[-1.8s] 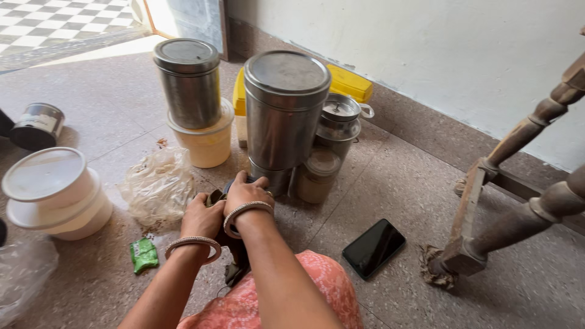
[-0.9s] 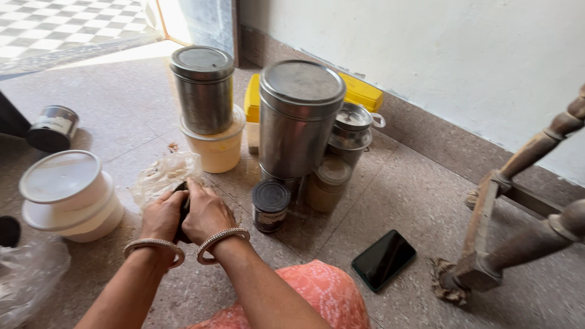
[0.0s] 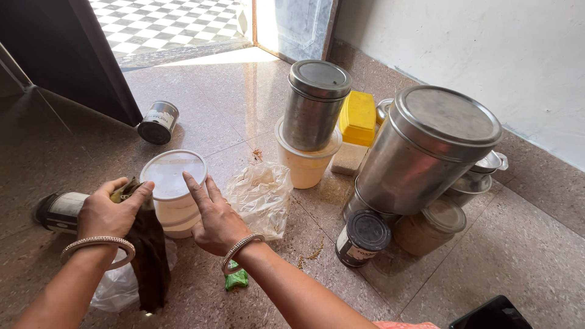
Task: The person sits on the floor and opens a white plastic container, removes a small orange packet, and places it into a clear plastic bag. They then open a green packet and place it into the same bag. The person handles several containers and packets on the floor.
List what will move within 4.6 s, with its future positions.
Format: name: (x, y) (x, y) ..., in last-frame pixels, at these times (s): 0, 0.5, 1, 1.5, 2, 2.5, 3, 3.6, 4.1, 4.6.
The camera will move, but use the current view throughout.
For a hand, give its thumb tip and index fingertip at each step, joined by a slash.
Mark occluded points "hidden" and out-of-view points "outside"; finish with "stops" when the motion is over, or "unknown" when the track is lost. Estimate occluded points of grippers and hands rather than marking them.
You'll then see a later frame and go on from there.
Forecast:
dark olive cloth: (146, 238) (139, 231) outside outside outside outside outside (133, 305) (175, 299) (163, 307)
small white lidded plastic container: (174, 181) (154, 172) (150, 289) (180, 311) outside (186, 317) (186, 317) (171, 314) (180, 312) (173, 314)
left hand: (153, 186)/(123, 181) (128, 187)/(114, 174) (115, 317)/(103, 317) outside/(144, 326) (33, 320)/(56, 312) outside/(177, 293) (137, 324)/(150, 277) (129, 293)/(114, 258) (182, 308)/(167, 278) (164, 312)/(156, 290)
right hand: (206, 224)/(186, 171) (187, 228)/(174, 167) outside/(178, 285) outside/(199, 302) outside/(183, 316) outside outside outside/(201, 272) outside/(197, 265) outside/(200, 268)

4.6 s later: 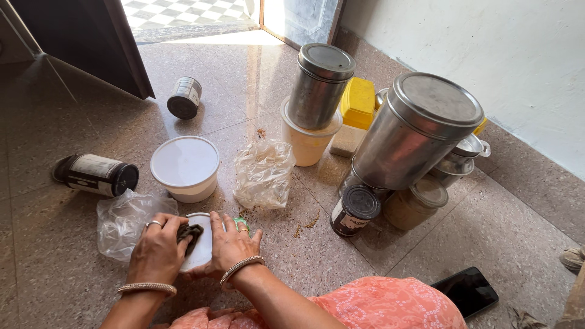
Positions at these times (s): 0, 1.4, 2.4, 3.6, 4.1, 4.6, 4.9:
dark olive cloth: (189, 236) (193, 251) (191, 236) (203, 250) (208, 233) (208, 245) (208, 247)
small white lidded plastic container: (197, 242) (191, 242) (197, 241) (199, 235) (208, 229) (208, 235) (207, 236)
left hand: (190, 239)/(184, 223) (194, 254)/(183, 243) (190, 231)/(181, 224) (193, 244)/(196, 244) (195, 224)/(200, 225) (196, 240)/(203, 233) (202, 247)/(208, 244)
right hand: (188, 281)/(218, 212) (191, 283)/(210, 213) (189, 282)/(212, 212) (207, 253)/(218, 213) (198, 269)/(221, 214) (206, 260)/(221, 216) (211, 275)/(222, 220)

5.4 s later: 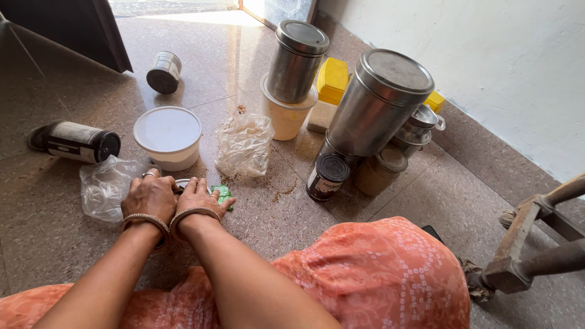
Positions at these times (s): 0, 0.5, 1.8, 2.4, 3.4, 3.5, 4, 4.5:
dark olive cloth: (177, 191) (179, 189) (183, 191) (179, 202) (181, 186) (181, 189) (175, 221) (190, 200)
small white lidded plastic container: (182, 189) (184, 186) (189, 186) (184, 189) (185, 190) (186, 190) (183, 194) (194, 200)
left hand: (172, 193)/(174, 190) (182, 192)/(179, 188) (191, 196)/(187, 188) (184, 205)/(189, 192) (188, 189)/(186, 180) (186, 189)/(185, 182) (184, 214)/(187, 203) (198, 196)/(196, 189)
right hand: (176, 219)/(199, 178) (183, 222)/(200, 174) (186, 217)/(204, 172) (185, 216)/(204, 172) (183, 221)/(202, 174) (183, 226)/(202, 176) (176, 234)/(206, 173) (181, 234)/(212, 179)

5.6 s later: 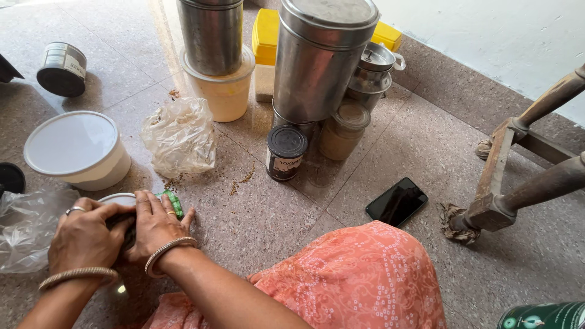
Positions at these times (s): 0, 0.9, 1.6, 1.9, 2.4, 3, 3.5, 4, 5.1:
small white lidded plastic container: (121, 210) (125, 206) (125, 205) (123, 207) (117, 210) (116, 213) (123, 211) (127, 213) (134, 220)
left hand: (129, 221)/(127, 214) (130, 210)/(128, 200) (135, 220)/(135, 212) (133, 219)/(135, 211) (136, 232)/(138, 222) (134, 236)/(136, 225) (135, 231)/(139, 222) (130, 208)/(127, 197) (145, 230)/(144, 218)
right hand: (126, 260)/(141, 190) (127, 249)/(145, 188) (135, 251)/(148, 188) (133, 240)/(146, 188) (136, 246)/(148, 189) (141, 255)/(148, 194) (137, 254)/(147, 191) (122, 258)/(149, 189) (132, 266)/(144, 193)

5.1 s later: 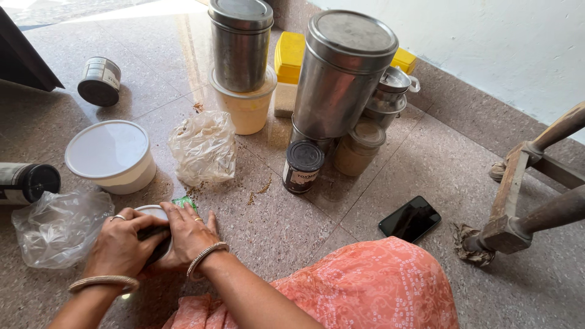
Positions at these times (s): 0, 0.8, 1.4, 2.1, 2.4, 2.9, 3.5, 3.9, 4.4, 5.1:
dark olive cloth: (154, 238) (156, 226) (152, 235) (158, 238) (147, 264) (160, 231) (158, 233) (150, 250) (154, 247) (153, 243)
small white lidded plastic container: (155, 227) (159, 227) (155, 222) (165, 237) (150, 231) (162, 224) (166, 230) (150, 223) (155, 218) (153, 216)
left hand: (165, 236)/(165, 225) (166, 225)/(164, 218) (163, 221)/(160, 216) (164, 237)/(164, 226) (163, 252)/(166, 241) (165, 229)/(166, 220) (155, 226)/(159, 210) (161, 248)/(164, 238) (162, 243)/(167, 236) (159, 248)/(166, 237)
right hand: (150, 270)/(165, 202) (157, 266)/(170, 200) (162, 261)/(173, 200) (166, 270)/(155, 205) (165, 275)/(156, 208) (162, 266)/(164, 205) (158, 262)/(166, 204) (162, 266)/(168, 206) (166, 256)/(178, 202) (164, 250)/(182, 202)

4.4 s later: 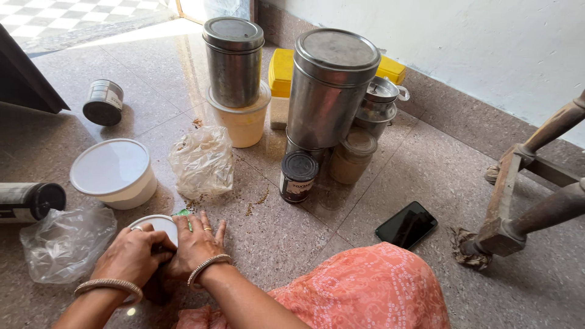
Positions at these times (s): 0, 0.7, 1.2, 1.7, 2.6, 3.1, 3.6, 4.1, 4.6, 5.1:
dark olive cloth: (158, 260) (157, 257) (168, 247) (165, 242) (167, 244) (173, 240) (161, 255) (164, 255) (170, 245) (167, 247)
left hand: (166, 256)/(170, 250) (163, 262)/(170, 251) (164, 241)/(175, 232) (157, 237)/(169, 224) (166, 239)/(173, 233) (165, 230)/(172, 226) (166, 248)/(168, 239) (165, 255)/(169, 247) (169, 239)/(172, 229) (163, 238)/(173, 227)
right hand: (169, 269)/(181, 216) (168, 264)/(185, 216) (178, 240)/(185, 203) (177, 247)/(182, 211) (177, 242)/(184, 213) (184, 246)/(188, 213) (175, 258)/(185, 210) (170, 264)/(187, 214) (179, 240)/(188, 209) (180, 247)/(190, 214)

